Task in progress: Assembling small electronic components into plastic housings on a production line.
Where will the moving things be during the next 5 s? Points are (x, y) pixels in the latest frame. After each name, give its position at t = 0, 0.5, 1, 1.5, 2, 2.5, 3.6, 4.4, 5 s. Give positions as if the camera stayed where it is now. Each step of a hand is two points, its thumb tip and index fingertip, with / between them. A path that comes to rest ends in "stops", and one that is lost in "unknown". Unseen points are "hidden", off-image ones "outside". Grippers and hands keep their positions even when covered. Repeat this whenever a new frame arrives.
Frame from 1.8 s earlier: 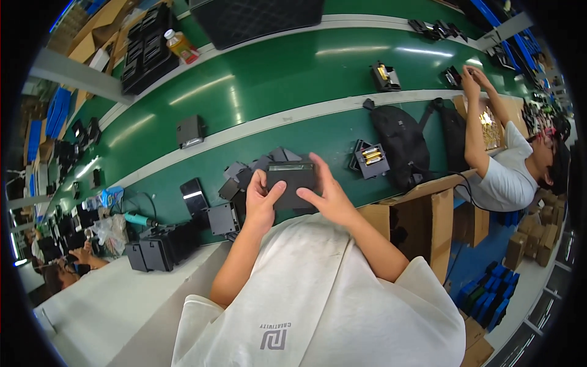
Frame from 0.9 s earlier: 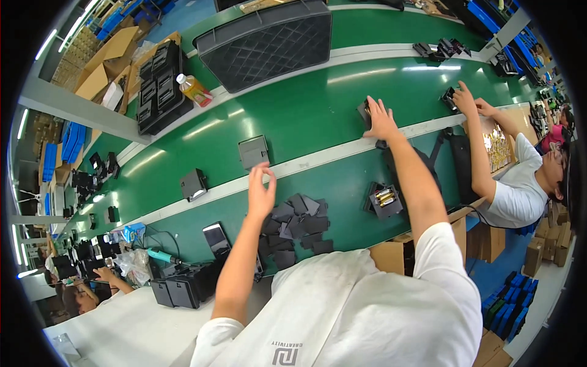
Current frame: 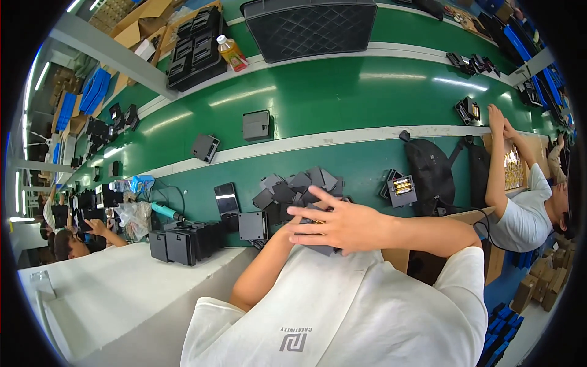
black plastic lamp housing: (319, 231) (313, 204) (314, 192) (301, 205) (273, 203) (288, 215) (319, 151) (207, 140) (207, 140)
black plastic lamp housing: (469, 111) (469, 111) (469, 111) (469, 111) (469, 111) (469, 111) (469, 111) (341, 113) (303, 196)
flat black battery cover: hidden hidden hidden hidden (337, 198) (325, 204) (314, 169) hidden hidden
left hand: (317, 190)/(329, 185) (307, 187)/(312, 174) (315, 201)/(308, 172) (313, 197)/(311, 181) (268, 204)/(268, 194) (302, 210)/(301, 195) (304, 168)/(296, 150) (332, 161)/(311, 126) (324, 218)/(307, 181)
right hand: (340, 243)/(295, 234) (325, 221)/(324, 169) (320, 207)/(344, 160) (327, 191)/(333, 162) (341, 204)/(339, 189) (337, 216)/(338, 215) (357, 153)/(365, 119) (341, 135)/(356, 110) (310, 213)/(319, 165)

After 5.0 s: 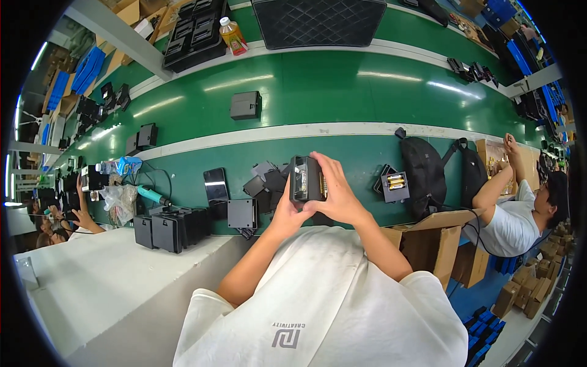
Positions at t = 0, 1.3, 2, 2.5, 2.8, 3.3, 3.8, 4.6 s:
black plastic lamp housing: (306, 181) (324, 196) (321, 203) (374, 189) (371, 180) (299, 99) (269, 111) (269, 111)
black plastic lamp housing: (393, 184) (393, 184) (393, 184) (393, 184) (393, 184) (385, 184) (352, 195) (362, 173)
flat black battery cover: hidden (321, 193) (322, 200) (331, 200) (331, 201) hidden hidden hidden
left hand: (316, 208)/(301, 170) (302, 190)/(304, 179) (314, 210)/(313, 183) (326, 205)/(323, 178) (322, 202)/(320, 175) (282, 105)/(269, 100) (340, 187)/(342, 181) (351, 161)/(347, 146)
right hand: (303, 202)/(316, 154) (327, 200)/(321, 191) (326, 207)/(317, 190) (338, 206)/(348, 172) (340, 206)/(352, 171) (383, 200)/(395, 172) (347, 214)/(354, 183) (357, 199)/(374, 178)

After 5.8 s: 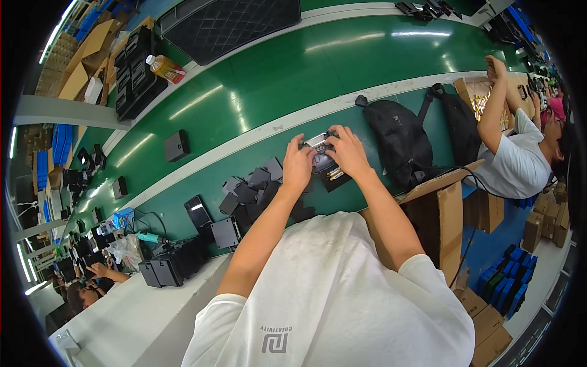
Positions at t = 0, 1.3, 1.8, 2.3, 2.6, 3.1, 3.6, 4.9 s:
right hand: (331, 148)/(329, 141) (331, 146)/(331, 140) (331, 143)/(329, 137) (327, 140)/(329, 133) (327, 139)/(329, 132) (327, 139)/(326, 131) (324, 137)/(326, 131) (319, 135)/(323, 131)

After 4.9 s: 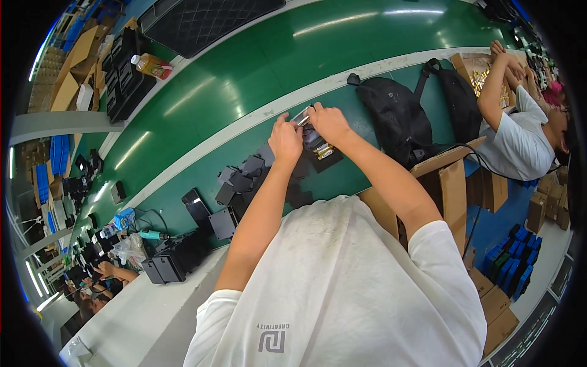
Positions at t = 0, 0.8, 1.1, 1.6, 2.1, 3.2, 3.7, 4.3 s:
black plastic lamp housing: (316, 142) (317, 140) (317, 139) (317, 135) (316, 134) (287, 149) (279, 166) (228, 192)
left hand: (298, 130)/(296, 130) (303, 129)/(301, 129) (305, 132)/(303, 126) (306, 126)/(297, 116) (312, 130)/(297, 118) (294, 160)/(278, 134) (266, 178)/(254, 164) (229, 199)/(227, 189)
right hand: (313, 118)/(316, 113) (326, 124)/(327, 116) (330, 131)/(331, 120) (330, 161)/(317, 146) (326, 158)/(327, 126) (309, 145)/(311, 122) (283, 160)/(292, 147) (309, 181)/(302, 160)

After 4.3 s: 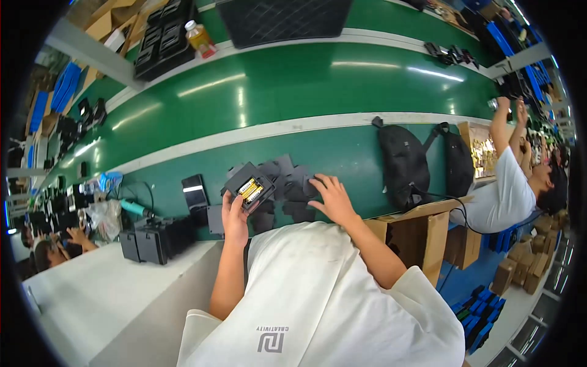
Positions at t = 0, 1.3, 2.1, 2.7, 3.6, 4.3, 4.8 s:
black plastic lamp housing: (249, 187) (284, 209) (275, 204) (308, 96) (164, 141) stops
black plastic lamp housing: (216, 219) (216, 219) (216, 219) (229, 218) (230, 203) stops
flat black battery cover: (312, 187) (286, 215) (278, 211) hidden hidden hidden hidden
left hand: (238, 196)/(234, 186) (276, 224)/(268, 201) (271, 221)/(255, 193) (243, 232)/(213, 215) (237, 216)/(233, 210) (247, 219)/(235, 205) (247, 223)/(233, 208)
right hand: (313, 201)/(313, 180) (297, 225)/(286, 217) (283, 208)/(273, 181) (304, 108)/(324, 97) (249, 228)/(242, 190) (245, 214)/(237, 180) (246, 220)/(232, 187)

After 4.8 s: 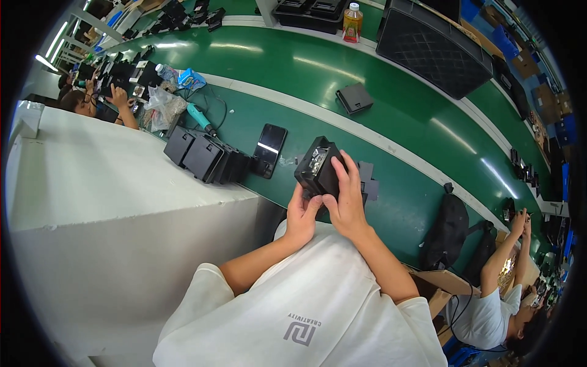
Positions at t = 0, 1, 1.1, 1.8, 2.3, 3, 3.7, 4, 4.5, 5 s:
black plastic lamp housing: (319, 169) hidden hidden (236, 168) (236, 168) (236, 168) hidden hidden hidden hidden
black smartphone: (269, 150) (269, 150) (269, 150) (272, 142) (307, 155) (385, 221) (350, 286) hidden hidden hidden
left hand: (319, 196)/(314, 176) (277, 182)/(272, 168) (277, 182)/(272, 169) (280, 155)/(262, 137) (319, 173)/(298, 149) (382, 241)/(381, 200) (330, 269)/(329, 266) (321, 298)/(318, 298) (325, 276)/(325, 265) (326, 248)/(320, 248)
right hand: (324, 193)/(336, 157) (193, 177)/(191, 142) (194, 178)/(191, 144) (346, 305)/(337, 305) (403, 353)/(389, 362) (404, 231)/(385, 205) (345, 288)/(347, 281) (318, 293)/(321, 289) (326, 274)/(334, 268) (351, 286)/(355, 280)

